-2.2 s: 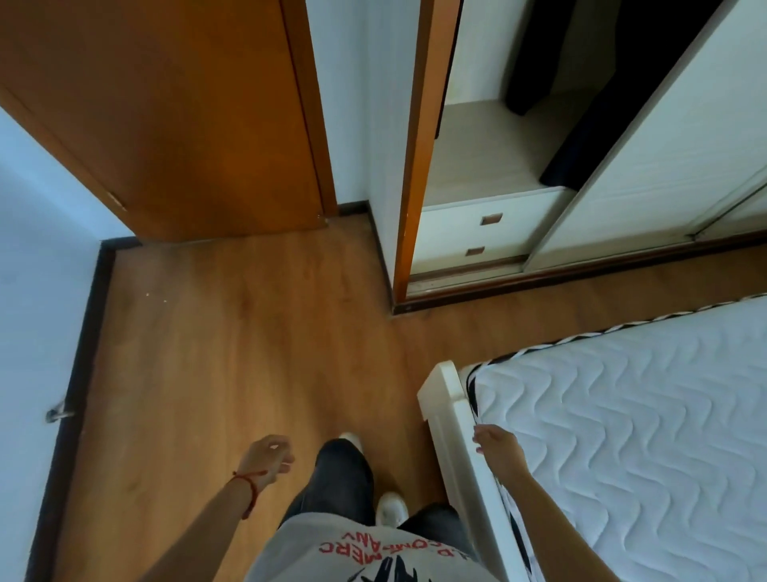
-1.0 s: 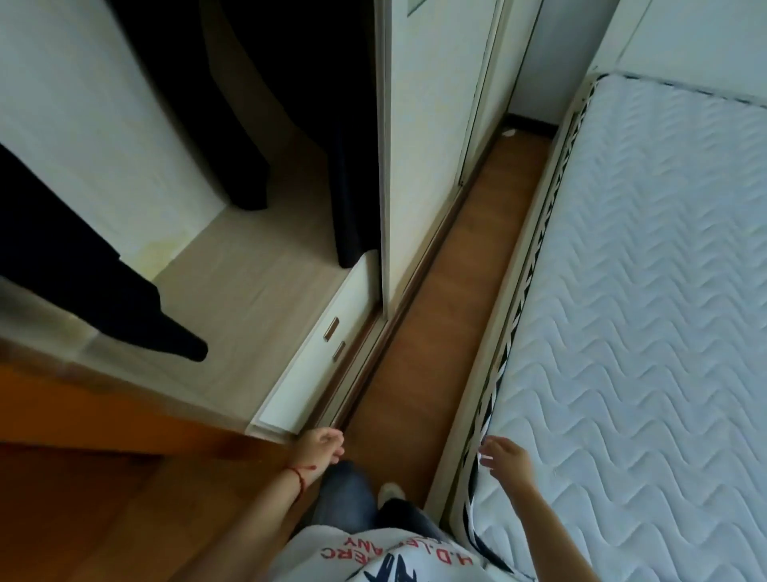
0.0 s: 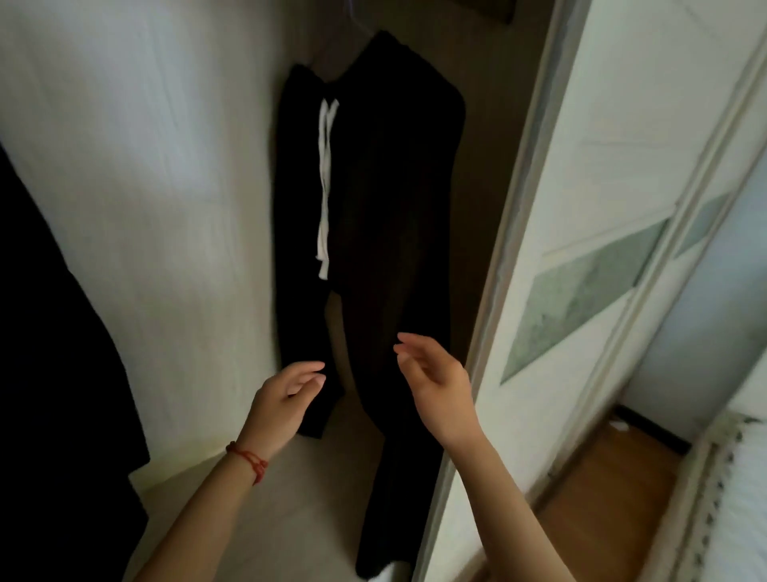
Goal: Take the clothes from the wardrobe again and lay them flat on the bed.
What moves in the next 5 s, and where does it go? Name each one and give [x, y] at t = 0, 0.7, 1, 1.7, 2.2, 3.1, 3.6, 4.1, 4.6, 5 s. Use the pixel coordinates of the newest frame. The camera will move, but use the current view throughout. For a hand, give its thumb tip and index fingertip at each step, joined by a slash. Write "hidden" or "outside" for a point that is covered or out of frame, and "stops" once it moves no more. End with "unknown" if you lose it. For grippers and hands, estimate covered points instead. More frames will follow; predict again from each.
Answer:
black drawstring trousers on purple hanger: [372, 264] [373, 260] [349, 246] [300, 247] [269, 230] [305, 329] [353, 443] [381, 497] outside outside
black Li-Ning T-shirt on blue hanger: [54, 408] [54, 408] [54, 408] outside [60, 276] [153, 405] [225, 553] outside outside outside
left hand: [323, 377]/[330, 365] [213, 98]/[221, 79] outside outside outside [113, 222]/[124, 222] [188, 398]/[201, 399] [181, 489]/[190, 498] outside unknown
right hand: [400, 352]/[391, 334] [412, 81]/[414, 80] [366, 80]/[366, 100] [294, 60]/[301, 85] [302, 24]/[310, 63] [322, 215]/[310, 236] [363, 370]/[355, 388] [380, 464]/[368, 492] outside unknown

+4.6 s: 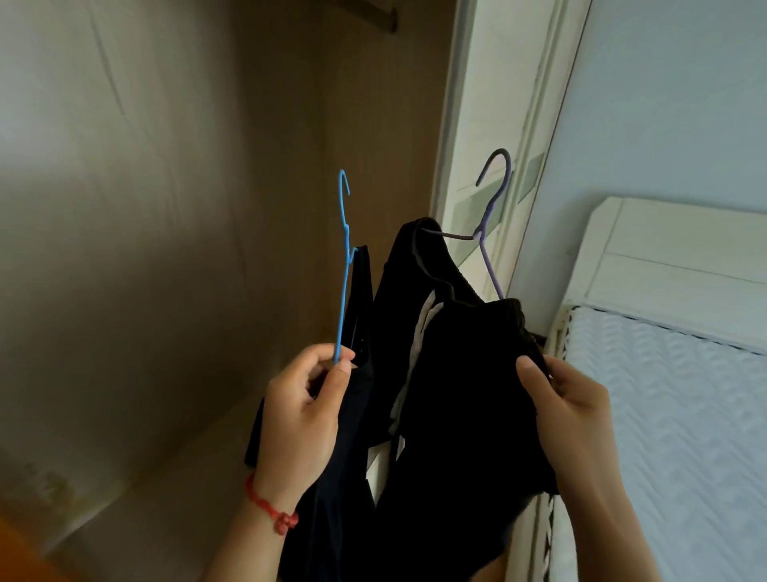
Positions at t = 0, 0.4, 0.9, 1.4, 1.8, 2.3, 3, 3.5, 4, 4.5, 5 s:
black drawstring trousers on purple hanger: [455, 420] [536, 506] hidden hidden hidden hidden hidden hidden hidden hidden hidden
black Li-Ning T-shirt on blue hanger: [336, 498] [382, 520] outside outside outside outside outside outside stops
left hand: [344, 357]/[361, 354] [387, 398]/[403, 401] outside unknown
right hand: [519, 356]/[510, 382] [652, 460]/[632, 492] unknown

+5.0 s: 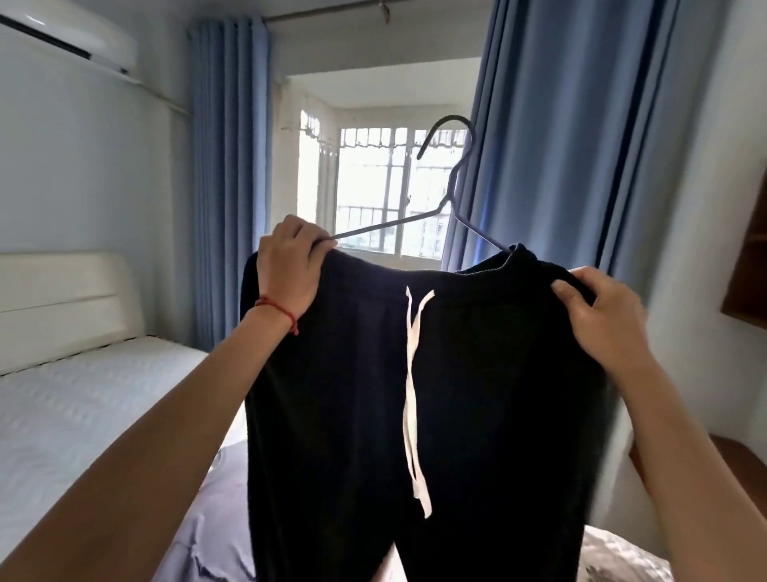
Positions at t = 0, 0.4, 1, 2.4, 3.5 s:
black drawstring trousers on purple hanger: [401, 492] [354, 524] [206, 542] [92, 558] outside
left hand: [326, 237]/[324, 240] [227, 339]/[220, 341] [74, 506]/[68, 509] outside outside
right hand: [553, 279]/[551, 285] [422, 334]/[421, 338] [258, 427]/[254, 425] [116, 457]/[116, 458] [105, 513]/[102, 512]

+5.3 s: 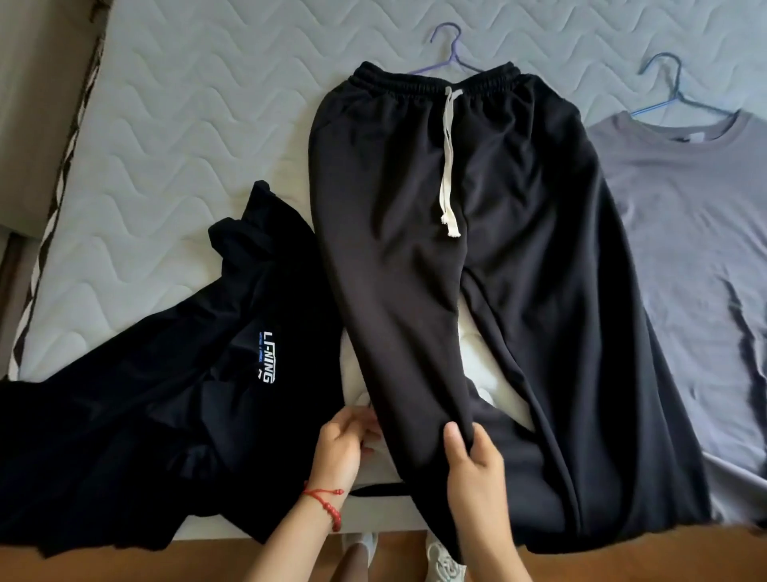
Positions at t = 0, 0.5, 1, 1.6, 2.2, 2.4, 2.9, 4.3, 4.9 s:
black drawstring trousers on purple hanger: [479, 258] [499, 282] [503, 301] [487, 298] [495, 302] [496, 305] [498, 303] [474, 293] [472, 284]
black Li-Ning T-shirt on blue hanger: [180, 402] [180, 402] [180, 402] [180, 402] [180, 402] [180, 402] [180, 402] [180, 402] [218, 411]
left hand: [360, 417]/[380, 420] [418, 365]/[442, 368] [380, 468]/[396, 425] [343, 536]/[338, 526] [324, 498]/[308, 514] [313, 514]/[290, 496] [477, 444]/[456, 435] [266, 322]/[268, 304] [316, 253]/[319, 236]
right hand: [444, 421]/[436, 439] [532, 392]/[462, 396] [536, 419]/[485, 403] [455, 546]/[452, 527] [469, 505]/[475, 508] [493, 491]/[493, 486] [539, 528]/[552, 488] [324, 363]/[334, 350] [399, 314]/[394, 333]

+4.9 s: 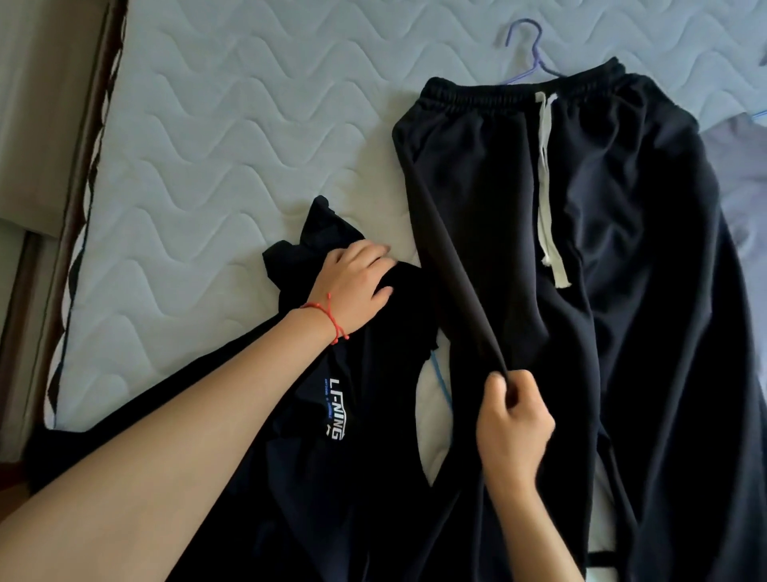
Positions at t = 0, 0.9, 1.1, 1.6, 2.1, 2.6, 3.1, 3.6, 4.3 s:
black Li-Ning T-shirt on blue hanger: [276, 462] [254, 482] [229, 476] [256, 491] [215, 487] [153, 563] hidden hidden hidden
left hand: [387, 286]/[388, 264] [335, 301]/[318, 292] [260, 282]/[242, 278] [308, 360]/[281, 356] [156, 381]/[119, 406] outside unknown
right hand: [497, 372]/[493, 396] [448, 370]/[453, 396] [425, 376]/[434, 401] [398, 379]/[412, 398] [361, 394]/[361, 401] [254, 512]/[267, 529] unknown

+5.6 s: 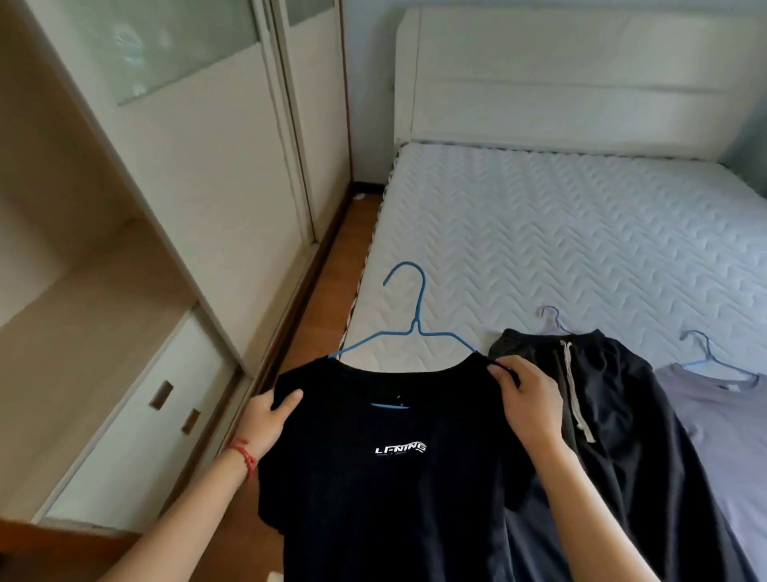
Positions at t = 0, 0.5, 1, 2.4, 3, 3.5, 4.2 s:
black Li-Ning T-shirt on blue hanger: [395, 504] [395, 442] [395, 457] [416, 453] [423, 462] [399, 477] [400, 465]
left hand: [302, 387]/[308, 393] [337, 362]/[338, 361] [351, 382]/[343, 368] [425, 404]/[421, 381] [429, 407]/[421, 383] [414, 480]/[408, 455] [320, 406]/[321, 400]
right hand: [494, 363]/[490, 362] [465, 350]/[465, 352] [464, 363]/[470, 358] [531, 448]/[534, 449] [540, 447]/[551, 443] [448, 456]/[460, 441] [365, 454]/[373, 434]

